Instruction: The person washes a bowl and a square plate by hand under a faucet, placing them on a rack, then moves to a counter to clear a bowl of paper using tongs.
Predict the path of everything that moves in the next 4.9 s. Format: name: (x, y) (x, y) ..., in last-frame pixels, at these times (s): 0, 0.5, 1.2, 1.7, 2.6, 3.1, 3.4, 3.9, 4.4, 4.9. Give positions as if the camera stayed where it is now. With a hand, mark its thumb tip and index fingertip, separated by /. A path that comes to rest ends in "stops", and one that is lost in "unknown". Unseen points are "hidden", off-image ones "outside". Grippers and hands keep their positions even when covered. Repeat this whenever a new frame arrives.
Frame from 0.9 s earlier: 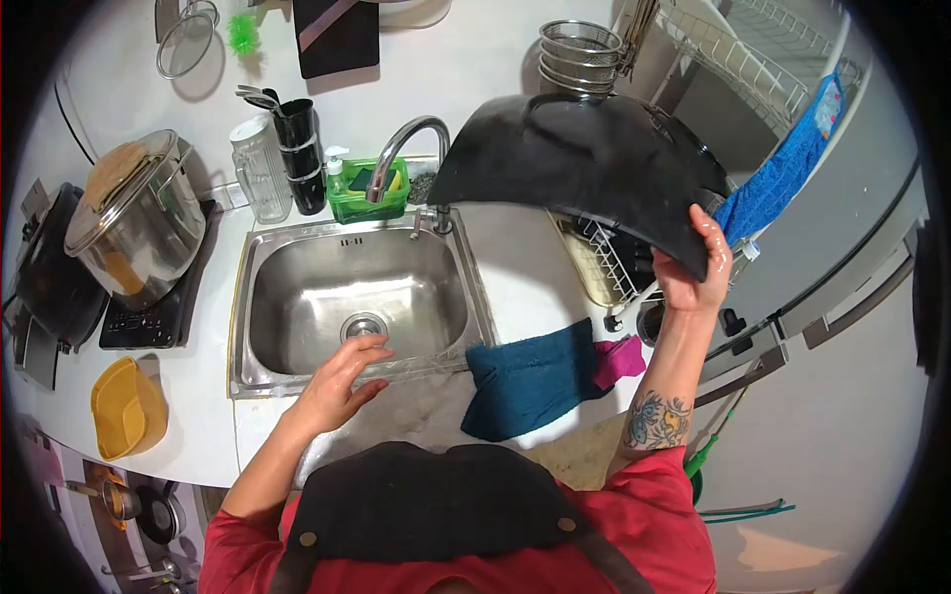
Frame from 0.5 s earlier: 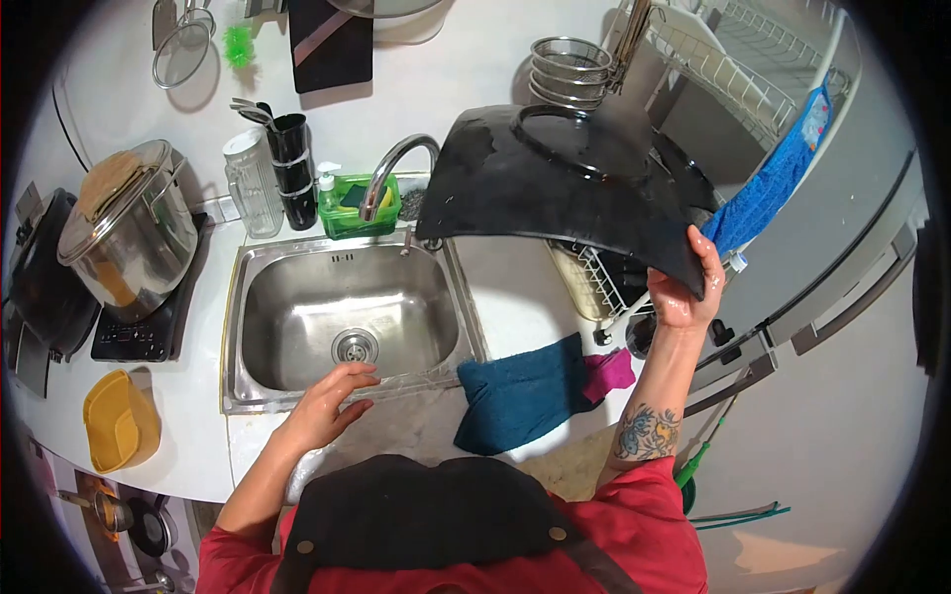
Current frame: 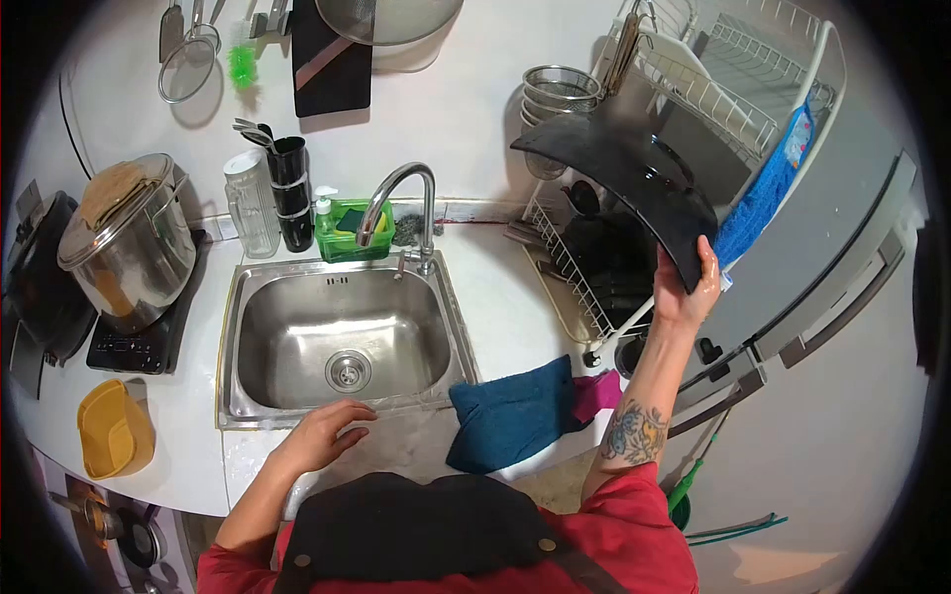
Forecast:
black square plate: (636, 178) (651, 176) (646, 168) (658, 178) (658, 178) (658, 178) (658, 178) hidden hidden hidden
left hand: (364, 431)/(372, 415) (360, 434)/(367, 421) (268, 430)/(270, 419) (137, 457)/(129, 448) unknown
right hand: (705, 243)/(699, 228) (697, 195)/(688, 188) (686, 191)/(676, 186) (544, 299)/(541, 285) unknown

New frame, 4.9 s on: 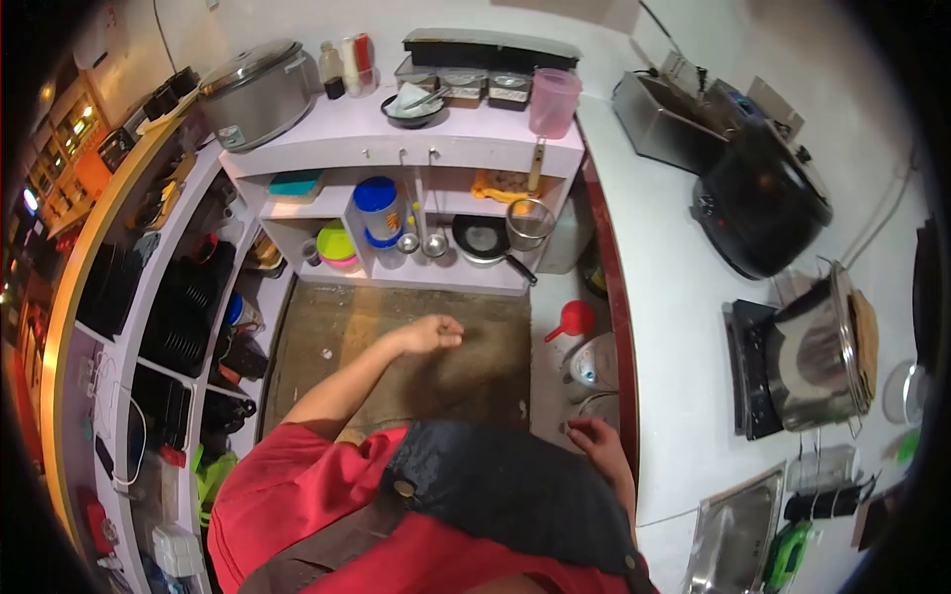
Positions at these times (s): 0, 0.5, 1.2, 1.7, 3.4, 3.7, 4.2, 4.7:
crumpled white paper: (412, 99) (412, 99) (412, 99) (412, 99) (446, 68) (499, 193) outside hidden
metal tongs: (426, 98) (426, 98) (431, 123) (459, 112) (508, 196) (517, 333) (466, 563) (469, 579)
left hand: (458, 336)/(457, 325) (401, 117)/(401, 125) (385, 115)/(395, 114) (403, 116)/(410, 115) (449, 78)/(459, 78) (513, 202)/(519, 212) (585, 588)/(582, 592) outside
right hand: (571, 433)/(573, 422) (501, 263)/(501, 257) (438, 100)/(427, 90) (460, 101)/(462, 95) (492, 186)/(505, 185) (500, 331)/(507, 334) (455, 562)/(459, 566) (459, 578)/(463, 581)

